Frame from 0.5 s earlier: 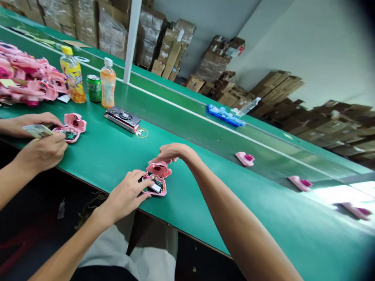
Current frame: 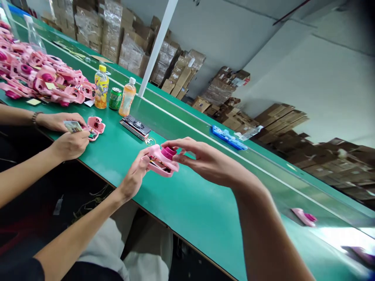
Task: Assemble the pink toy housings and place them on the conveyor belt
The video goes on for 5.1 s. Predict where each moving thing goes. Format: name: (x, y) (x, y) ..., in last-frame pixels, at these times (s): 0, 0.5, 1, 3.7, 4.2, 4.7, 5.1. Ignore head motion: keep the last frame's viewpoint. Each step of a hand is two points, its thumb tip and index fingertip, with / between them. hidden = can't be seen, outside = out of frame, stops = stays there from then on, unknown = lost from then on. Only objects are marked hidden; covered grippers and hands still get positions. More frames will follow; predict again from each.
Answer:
pink toy camera housing: (162, 160) (167, 157) (171, 158) (252, 165) stops
pink toy camera housing: (94, 128) (94, 128) (94, 128) (94, 128) (125, 156) (156, 185) (156, 198)
small silver battery: hidden hidden hidden (107, 140) (129, 156) (147, 169) (153, 180)
left hand: (148, 155)/(156, 147) (153, 148)/(164, 148) (158, 153)/(164, 150) (98, 136)/(97, 139) unknown
right hand: (171, 156)/(160, 146) (173, 164)/(177, 171) (172, 162)/(168, 163) (160, 161)/(159, 157) (148, 172)/(150, 164) (169, 181)/(171, 178) (157, 176)/(155, 175)

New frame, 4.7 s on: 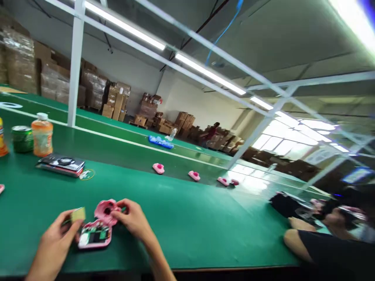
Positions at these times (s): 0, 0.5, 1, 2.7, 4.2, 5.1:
pink toy camera housing: (100, 226) (98, 244) (100, 245) (104, 230) (107, 230) (80, 214)
small silver battery: (77, 215) (89, 224) (91, 224) (102, 240) (109, 243) hidden
left hand: (87, 219)/(83, 217) (95, 220)/(99, 218) (96, 225)/(99, 221) unknown
right hand: (111, 213)/(113, 208) (94, 216)/(91, 216) (100, 219)/(93, 219) (99, 244)/(96, 248) (125, 205)/(122, 218) (88, 206)/(72, 201)

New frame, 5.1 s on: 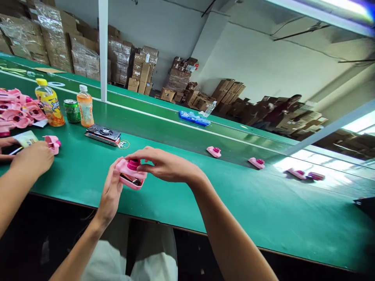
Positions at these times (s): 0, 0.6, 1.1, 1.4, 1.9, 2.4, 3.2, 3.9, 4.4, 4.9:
pink toy camera housing: (131, 173) (139, 167) (144, 172) (149, 178) (156, 177) (178, 138) (184, 144) stops
pink toy camera housing: (52, 144) (52, 144) (52, 144) (52, 144) (52, 144) (108, 177) (146, 185) (142, 189) (142, 189) (144, 186)
small silver battery: hidden hidden hidden (80, 164) (80, 164) (97, 167) (140, 176) (133, 178) (133, 174) (149, 181)
left hand: (116, 167)/(123, 157) (125, 163)/(133, 158) (134, 169)/(134, 163) (140, 173)/(138, 167) (139, 193)/(136, 172) (99, 172)/(96, 175) (132, 182)/(129, 175) (135, 182)/(135, 177) (130, 180)/(130, 173) (138, 192)/(144, 183)
right hand: (135, 168)/(121, 162) (138, 174)/(140, 171) (152, 177)/(145, 174) (155, 184)/(153, 186) (162, 176)/(166, 176) (174, 138)/(178, 138) (132, 183)/(131, 182) (136, 179)/(133, 182) (162, 213)/(152, 212) (194, 247)/(194, 229)

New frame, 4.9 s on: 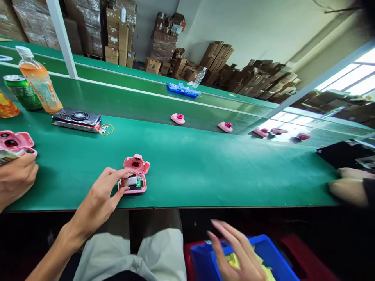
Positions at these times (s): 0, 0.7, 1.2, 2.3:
small silver battery: (131, 181) (134, 177) (130, 170) (125, 177)
left hand: (127, 184)/(133, 172) (130, 188)/(136, 169) (124, 175)/(128, 171) (129, 194)/(135, 181)
right hand: (194, 226)/(192, 209) (137, 186)/(128, 189) (136, 180)/(131, 178) (143, 191)/(139, 188)

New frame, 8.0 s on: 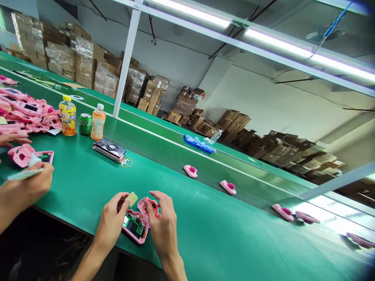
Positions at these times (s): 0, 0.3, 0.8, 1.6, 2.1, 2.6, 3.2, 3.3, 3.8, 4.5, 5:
pink toy camera housing: (141, 220) (134, 222) (134, 222) (134, 222) (137, 215) (138, 213) (141, 217) (140, 217) (141, 217) (138, 217) (133, 196)
small silver battery: (131, 200) (127, 201) (124, 204) (124, 202) (132, 216) (132, 220) (135, 225) (134, 226) (138, 226) (139, 227) hidden
left hand: (129, 197)/(131, 196) (130, 200)/(130, 201) (129, 201)/(130, 203) (126, 202)/(129, 193) (131, 219)/(134, 196) (133, 223)/(139, 198) (129, 214)/(134, 216) (129, 214)/(133, 216) (129, 234)/(139, 217) (129, 231)/(140, 219) (117, 189)/(125, 179)
right hand: (147, 199)/(149, 192) (133, 197)/(128, 201) (134, 200)/(130, 204) (185, 278)/(183, 271) unknown

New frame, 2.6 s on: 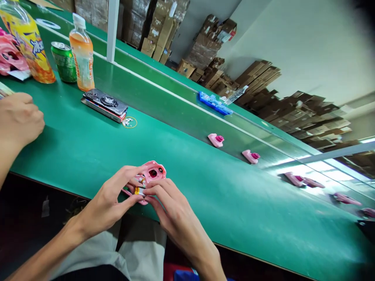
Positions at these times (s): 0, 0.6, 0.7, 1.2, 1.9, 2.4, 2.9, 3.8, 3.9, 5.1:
pink toy camera housing: (146, 181) (149, 183) (148, 183) (149, 182) (146, 183) (141, 165) (152, 159) (152, 171) (151, 172) (160, 155)
small silver battery: (140, 191) (144, 195) (143, 194) (147, 194) (147, 194) hidden hidden hidden hidden hidden
left hand: (141, 194)/(149, 169) (136, 183)/(142, 184) (136, 182)/(140, 184) (137, 200)/(147, 185) (137, 198)/(149, 187) (119, 157)/(128, 145) (142, 151)/(150, 143) (149, 168)/(146, 159) (149, 169)/(146, 159) unknown
right hand: (150, 198)/(142, 199) (153, 203)/(142, 192) (152, 203)/(140, 192) (147, 201)/(140, 189) unknown

